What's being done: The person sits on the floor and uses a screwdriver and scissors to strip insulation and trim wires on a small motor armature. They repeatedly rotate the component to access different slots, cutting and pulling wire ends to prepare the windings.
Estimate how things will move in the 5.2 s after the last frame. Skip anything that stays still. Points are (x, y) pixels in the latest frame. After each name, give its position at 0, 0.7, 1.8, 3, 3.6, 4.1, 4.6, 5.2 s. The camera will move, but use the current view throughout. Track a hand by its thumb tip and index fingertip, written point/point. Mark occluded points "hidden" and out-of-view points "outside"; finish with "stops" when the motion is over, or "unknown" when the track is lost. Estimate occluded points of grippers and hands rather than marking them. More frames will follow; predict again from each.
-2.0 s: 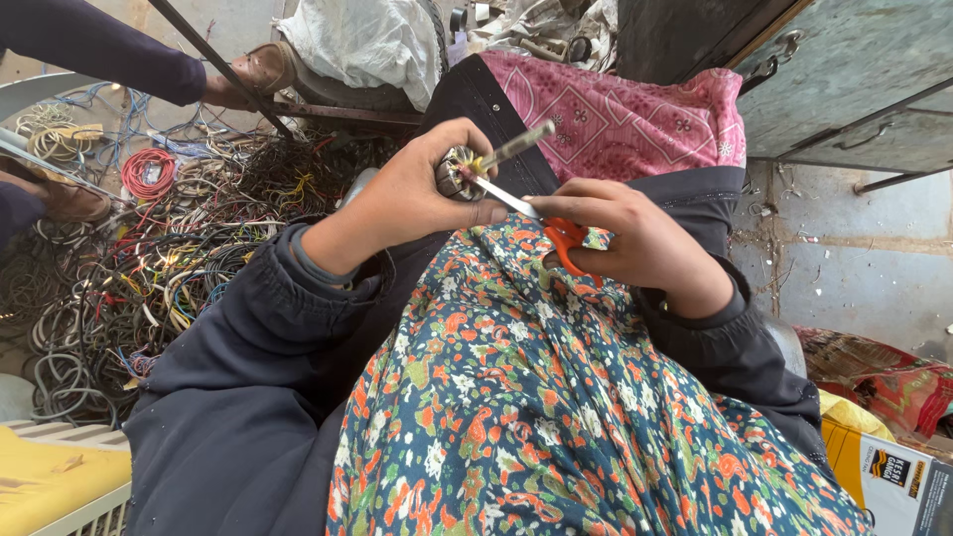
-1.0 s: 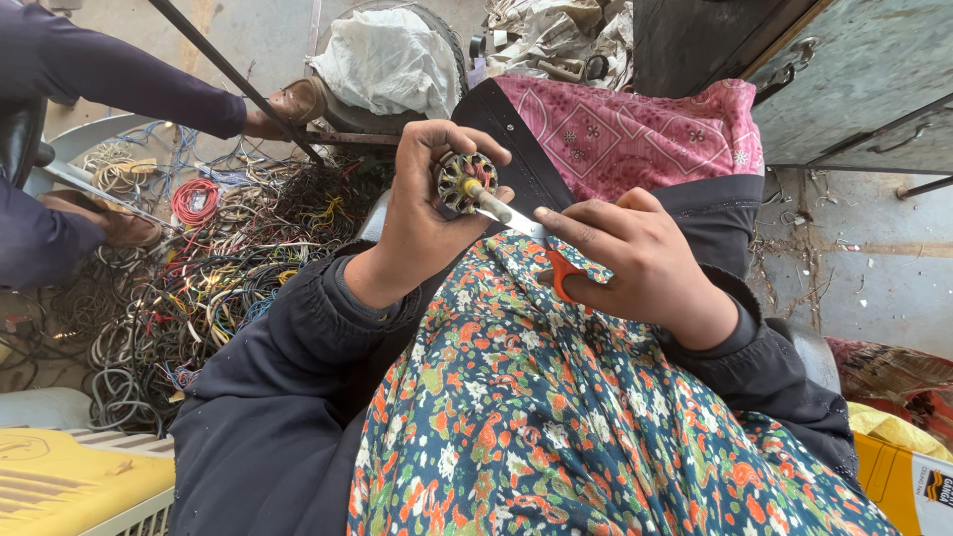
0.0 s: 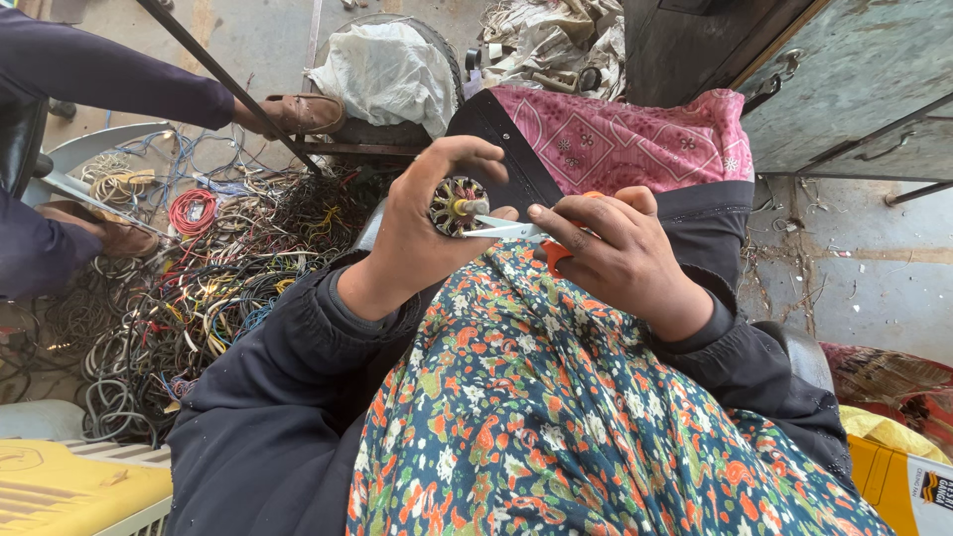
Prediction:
small motor armature with shaft: (459, 207) (461, 217) (456, 193) (459, 214) (524, 233) (556, 230) (583, 227) (571, 241)
small orange-handled scissors: (542, 235) (541, 235) (536, 262) (547, 260) (601, 326) (614, 346) (632, 346) (621, 358)
left hand: (509, 220)/(488, 164) (497, 254)/(491, 221) (492, 192)/(470, 172) (501, 259)/(493, 220) (553, 288)/(548, 253) (572, 295)/(577, 258) (592, 293)/(603, 256) (578, 308)/(588, 271)
right hand: (542, 262)/(532, 216) (550, 245)/(530, 216) (545, 287)/(522, 241) (570, 292)/(540, 243) (643, 370)/(566, 291) (688, 315)/(686, 271) (846, 324)/(711, 238) outside/(764, 477)

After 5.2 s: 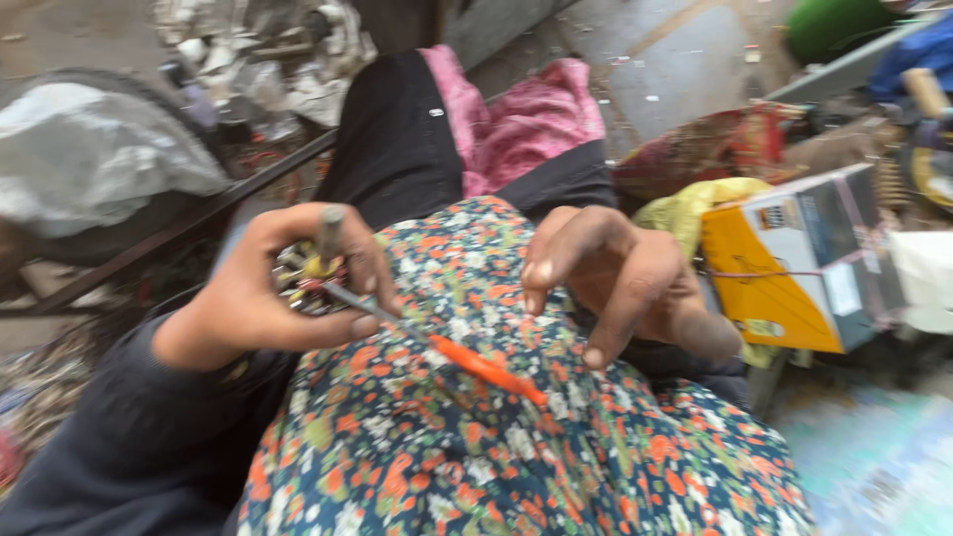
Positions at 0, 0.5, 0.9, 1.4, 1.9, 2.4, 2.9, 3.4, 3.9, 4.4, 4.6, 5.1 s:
small motor armature with shaft: (311, 275) (318, 272) (307, 258) (310, 261) (335, 223) (357, 144) (388, 165) (402, 159) (402, 172) (403, 126) (413, 124) (394, 157)
small orange-handled scissors: (439, 344) (443, 340) (435, 315) (424, 324) (456, 302) (476, 278) (485, 286) (497, 218) (526, 197) (514, 187) (499, 200) (509, 202)
left hand: (369, 331)/(351, 290) (372, 327)/(354, 288) (363, 307)/(350, 267) (360, 312)/(352, 271) (399, 289)/(398, 207) (452, 196)/(430, 80) (487, 162)/(443, 115) (479, 151)/(438, 105) (455, 203)/(448, 149) (467, 158)/(446, 103) (475, 142)/(449, 91) (463, 201)/(438, 142)
right hand: (748, 342)/(596, 368) (735, 265)/(663, 330) (511, 319)/(499, 315) (464, 335)/(418, 296) (489, 359)/(435, 310) (496, 333)/(455, 290) (508, 348)/(455, 292) (496, 241)/(502, 188) (520, 218)/(534, 159) (515, 225)/(520, 164) (512, 259)/(498, 176) (515, 242)/(521, 170)

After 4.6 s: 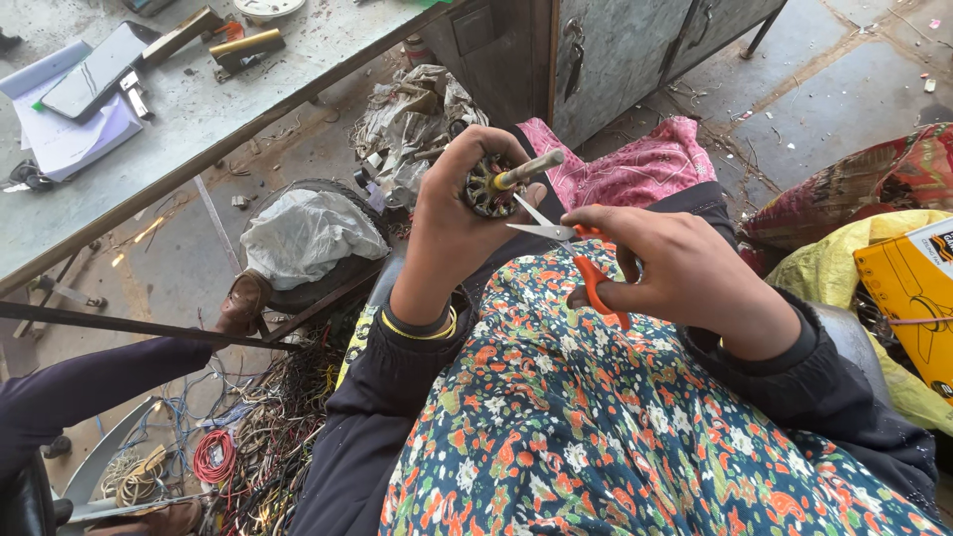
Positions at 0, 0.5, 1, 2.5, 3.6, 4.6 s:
small motor armature with shaft: (494, 186) (478, 212) (485, 196) (495, 233) (488, 197) (478, 213)
small orange-handled scissors: (575, 240) (579, 240) (578, 229) (581, 307) (569, 270) (567, 300)
left hand: (546, 194)/(520, 159) (535, 241)/(510, 197) (541, 227)/(513, 176) (563, 204)/(523, 193) (551, 220)/(516, 131) (531, 225)/(520, 196)
right hand: (591, 291)/(573, 220) (589, 275)/(585, 212) (586, 263)/(583, 208) (624, 365)/(548, 314) (568, 301)/(569, 256) (585, 362)/(555, 312)

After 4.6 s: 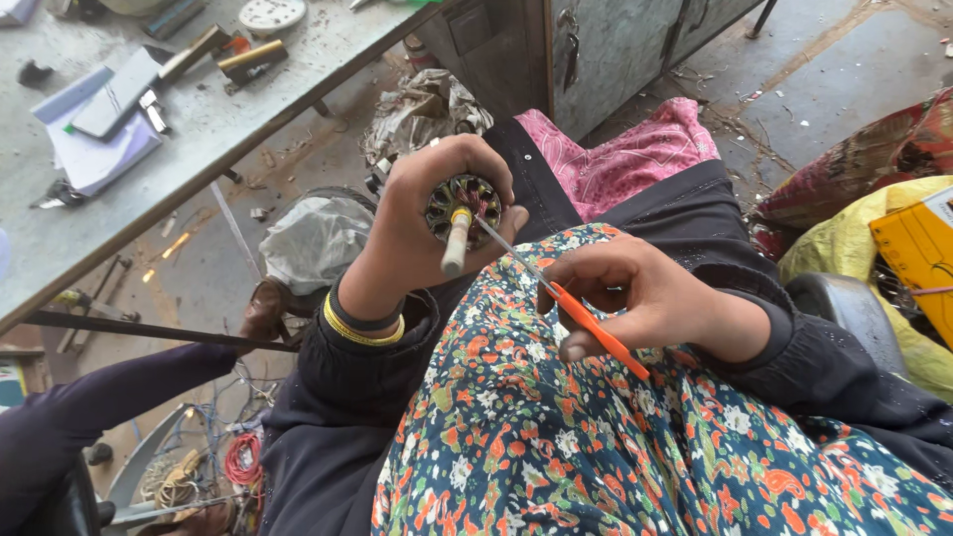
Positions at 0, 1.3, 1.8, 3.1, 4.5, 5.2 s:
small motor armature with shaft: (463, 211) (471, 245) (473, 235) (456, 264) (481, 261) (506, 197)
small orange-handled scissors: (560, 295) (560, 310) (547, 304) (532, 317) (563, 292) (572, 222)
left hand: (516, 221)/(502, 193) (494, 273)/(497, 232) (522, 251)/(504, 213) (485, 311)/(496, 274) (519, 290)/(513, 255) (552, 211)/(537, 181)
right hand: (578, 355)/(549, 307) (563, 355)/(571, 354) (538, 353)/(549, 326) (541, 361)/(537, 342) (561, 350)/(551, 321) (552, 234)/(568, 187)

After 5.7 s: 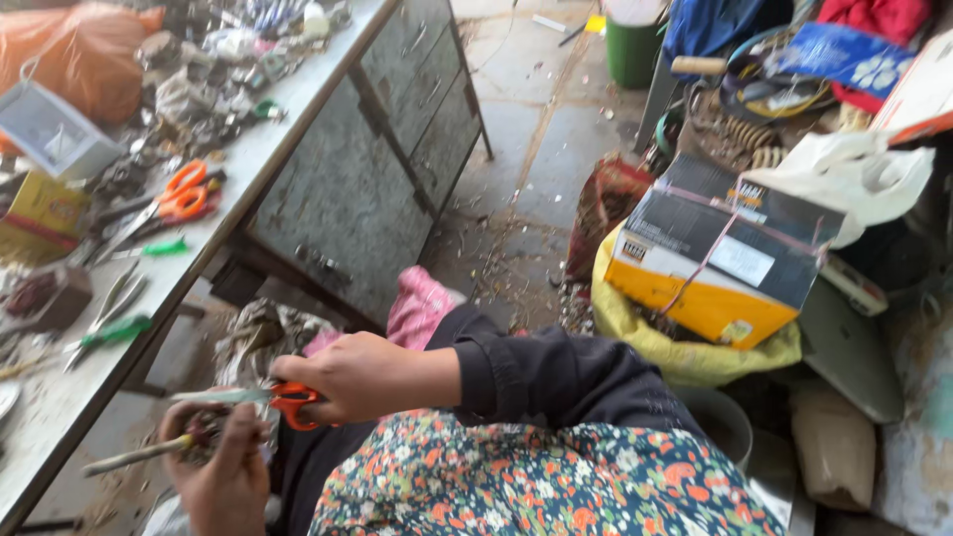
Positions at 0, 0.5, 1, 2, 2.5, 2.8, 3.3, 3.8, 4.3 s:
small motor armature with shaft: (201, 436) (195, 405) (275, 400) (283, 398) (287, 400) (279, 408) (281, 411) stops
small orange-handled scissors: (274, 396) hidden hidden (343, 380) stops
left hand: (242, 409)/(214, 408) (230, 384)/(209, 379) (312, 394)/(294, 373) (321, 396)/(304, 381) (325, 396)/(307, 379) (335, 403)/(317, 370) (338, 406)/(311, 363) (342, 403)/(317, 364) (345, 403)/(315, 363)
right hand: (310, 421)/(285, 374) (368, 416)/(372, 413) (258, 409)/(233, 392) outside/(239, 535) (291, 531)/(247, 482) (282, 419)/(254, 400) (285, 420)/(262, 398) (285, 418)/(270, 404) (282, 414)/(269, 395)

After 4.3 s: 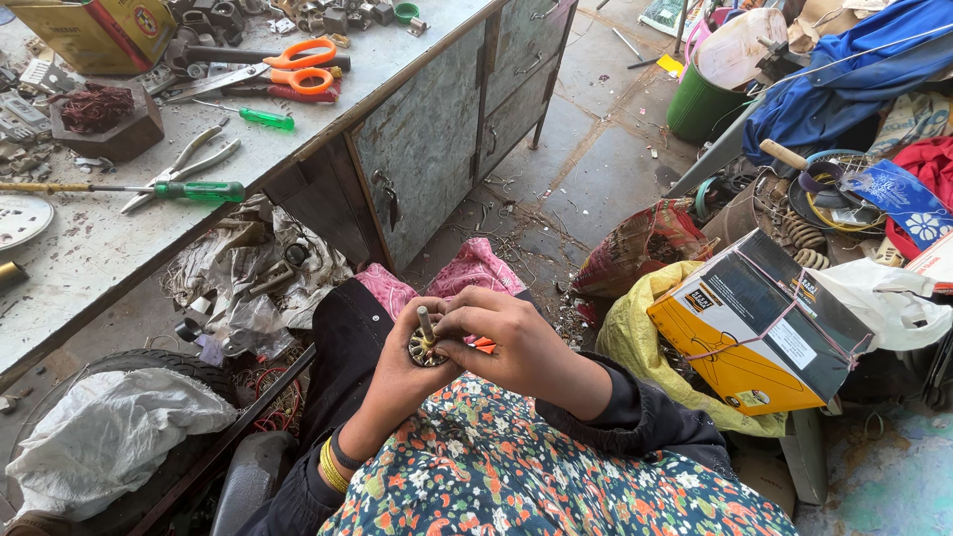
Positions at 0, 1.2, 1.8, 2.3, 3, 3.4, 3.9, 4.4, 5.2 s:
small motor armature with shaft: (427, 344) (430, 323) (434, 334) (432, 328) (427, 332) (391, 320) (384, 317) (370, 318) (373, 343)
small orange-handled scissors: (481, 344) (481, 344) (481, 344) (481, 344) (481, 344) (481, 344) (471, 349) (491, 328) (474, 390)
left hand: (466, 360)/(449, 311) (458, 343)/(444, 287) (469, 347)/(445, 293) (465, 342)/(438, 282) (462, 350)/(443, 286) (426, 332)/(403, 285) (412, 326)/(395, 295) (405, 322)/(379, 294) (420, 339)/(382, 305)
right hand: (443, 352)/(439, 329) (460, 309)/(444, 293) (454, 336)/(446, 318) (449, 325)/(445, 306) (455, 329)/(439, 311) (460, 299)/(456, 288) (486, 352)/(483, 341) (514, 335)/(500, 327) (496, 414)/(468, 394)

